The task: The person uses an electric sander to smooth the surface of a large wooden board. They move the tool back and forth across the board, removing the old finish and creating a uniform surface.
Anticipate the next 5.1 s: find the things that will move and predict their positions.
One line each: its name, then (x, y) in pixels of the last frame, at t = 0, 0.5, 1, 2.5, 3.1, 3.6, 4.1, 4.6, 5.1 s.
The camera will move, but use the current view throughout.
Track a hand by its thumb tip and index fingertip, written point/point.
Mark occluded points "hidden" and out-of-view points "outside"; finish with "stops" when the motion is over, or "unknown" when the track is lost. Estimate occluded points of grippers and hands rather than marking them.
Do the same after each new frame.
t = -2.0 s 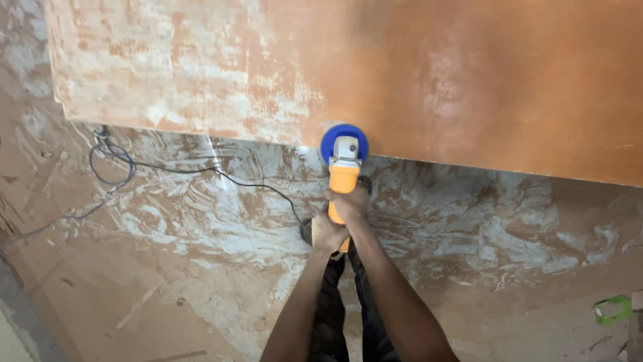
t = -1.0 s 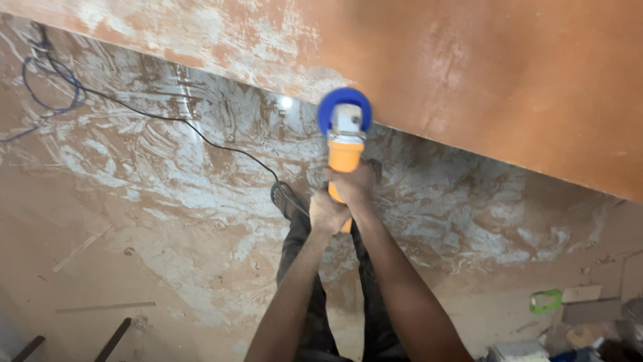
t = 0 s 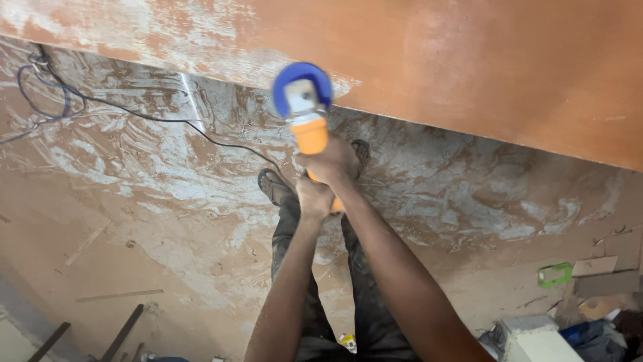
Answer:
orange electric sander with blue disc: (310, 133) (377, 158) (403, 167) (382, 139) (282, 104) (300, 107) (306, 85) (218, 29) (218, 42)
left hand: (340, 175)/(325, 170) (381, 203)/(358, 188) (398, 212)/(381, 199) (384, 187)/(363, 182) (315, 147)/(294, 151) (321, 149)/(295, 152) (320, 133)/(306, 138) (263, 79)/(253, 91) (265, 83)/(245, 87)
right hand: (299, 158)/(314, 147) (352, 173)/(364, 164) (379, 180)/(390, 171) (358, 152)/(366, 146) (261, 129)/(275, 119) (278, 130)/(291, 118) (283, 104)/(300, 100) (207, 67)/(235, 54) (210, 76)/(233, 57)

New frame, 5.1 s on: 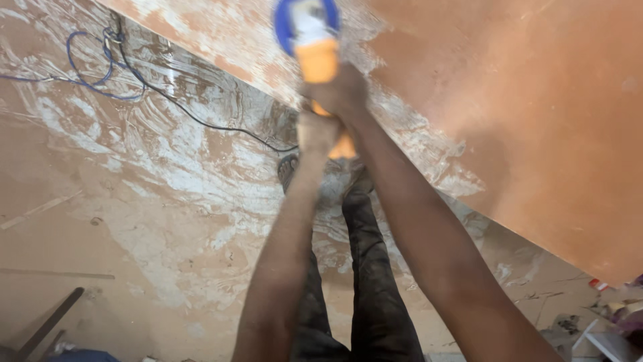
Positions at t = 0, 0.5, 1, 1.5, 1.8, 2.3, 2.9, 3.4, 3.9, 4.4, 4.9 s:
orange electric sander with blue disc: (318, 61) (377, 134) (343, 91) (332, 127) (389, 139) (361, 126) (429, 169) (384, 152) (388, 132) (313, 57) (378, 112)
left hand: (342, 113)/(315, 107) (384, 178)/(361, 162) (360, 138)/(343, 136) (362, 168)/(346, 166) (393, 186)/(369, 183) (378, 168)/(359, 173) (419, 213)/(396, 205) (389, 196)/(366, 192) (403, 171)/(381, 165) (349, 101)/(333, 101) (392, 155)/(360, 139)
right hand: (303, 91)/(326, 81) (357, 151)/(363, 138) (328, 121)/(345, 113) (323, 153)/(341, 132) (372, 159)/(386, 151) (353, 154)/(367, 143) (408, 178)/(420, 171) (370, 169)/(382, 162) (371, 151)/(384, 146) (300, 88)/(324, 63) (358, 129)/(368, 121)

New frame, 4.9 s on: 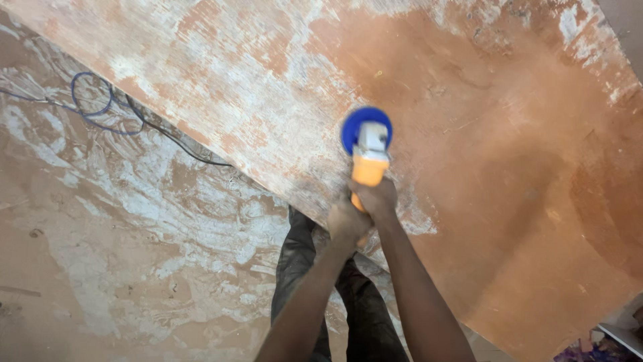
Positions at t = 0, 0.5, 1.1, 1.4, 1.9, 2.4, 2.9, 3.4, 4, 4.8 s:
orange electric sander with blue disc: (369, 169) (289, 63) (304, 94) (336, 10) (303, 26) (378, 93) (322, 166) (415, 63) (355, 152) (380, 45)
left hand: (377, 210)/(349, 190) (320, 111)/(304, 107) (335, 136)/(320, 130) (361, 65)/(339, 52) (341, 79)/(323, 79) (391, 147)/(358, 119) (360, 197)/(343, 195) (437, 124)/(408, 116) (393, 187)/(379, 183) (409, 94)/(376, 95)
right hand: (349, 181)/(358, 175) (274, 93)/(300, 79) (290, 119)/(309, 108) (314, 35)/(337, 28) (287, 62)/(310, 49) (356, 116)/(375, 115) (314, 194)/(337, 167) (395, 88)/(413, 85) (351, 183)/(371, 168) (363, 79)/(385, 64)

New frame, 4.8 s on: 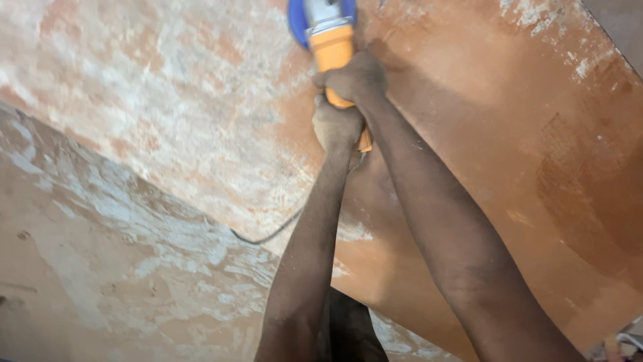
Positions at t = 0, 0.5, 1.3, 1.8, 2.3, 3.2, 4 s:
orange electric sander with blue disc: (333, 49) (360, 63) (337, 12) (359, 18) (457, 83) (459, 62) (459, 117)
left hand: (362, 98)/(333, 98) (374, 114)/(349, 102) (357, 73)/(331, 61) (380, 80)/(350, 70) (450, 141)/(424, 120) (470, 126)/(439, 113) (461, 166)/(436, 156)
right hand: (316, 83)/(340, 67) (332, 84)/(353, 74) (313, 41)/(332, 30) (338, 52)/(362, 38) (427, 101)/(439, 103) (433, 89)/(448, 88) (432, 135)/(447, 130)

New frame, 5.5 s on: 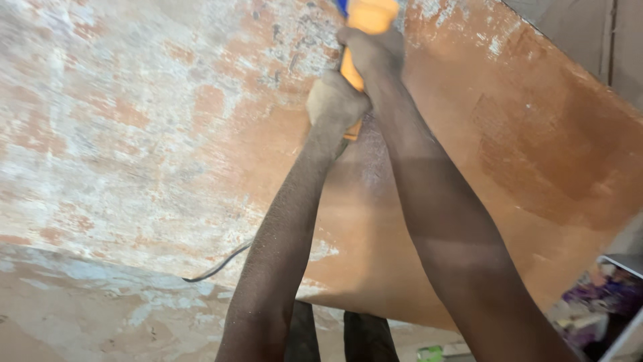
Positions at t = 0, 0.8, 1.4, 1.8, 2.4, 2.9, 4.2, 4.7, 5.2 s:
orange electric sander with blue disc: (371, 16) outside outside outside outside outside (362, 98) (345, 75) (426, 62)
left hand: (370, 93)/(344, 87) (363, 65)/(336, 52) (361, 37)/(332, 17) (354, 38)/(329, 21) (328, 38)/(309, 31) (418, 79)/(395, 64) (362, 158)/(347, 152) (367, 138)/(348, 137) (420, 134)/(395, 125)
right hand: (341, 36)/(360, 35) (343, 17)/(365, 7) (322, 7)/outside (312, 3)/outside outside (389, 29)/(392, 23) (338, 128)/(345, 123) (333, 114)/(347, 108) (401, 98)/(408, 94)

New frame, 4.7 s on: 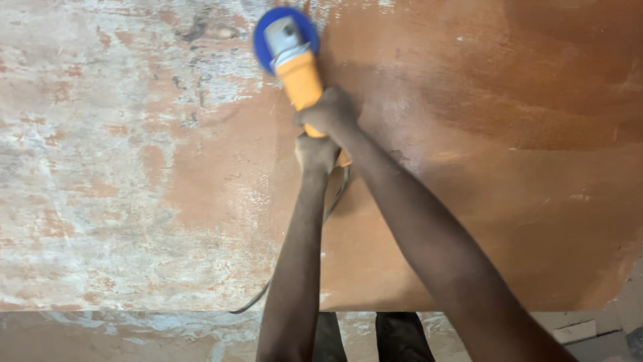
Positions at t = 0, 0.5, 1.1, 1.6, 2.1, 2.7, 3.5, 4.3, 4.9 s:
orange electric sander with blue disc: (299, 78) (374, 36) (399, 19) outside (448, 19) (359, 12) (368, 13) (394, 90) (350, 143)
left hand: (343, 131)/(328, 136) (395, 109)/(371, 109) (410, 94)/(383, 95) (341, 72)/(330, 84) (450, 96)/(422, 88) (383, 98)/(374, 95) (385, 105)/(381, 95) (402, 153)/(379, 156) (372, 197)/(352, 198)
right hand: (298, 119)/(313, 109) (358, 81)/(370, 73) (375, 56)/(389, 52) (301, 52)/(318, 30) (421, 52)/(430, 52) (352, 67)/(370, 55) (356, 64)/(372, 53) (372, 123)/(381, 119) (337, 177)/(347, 169)

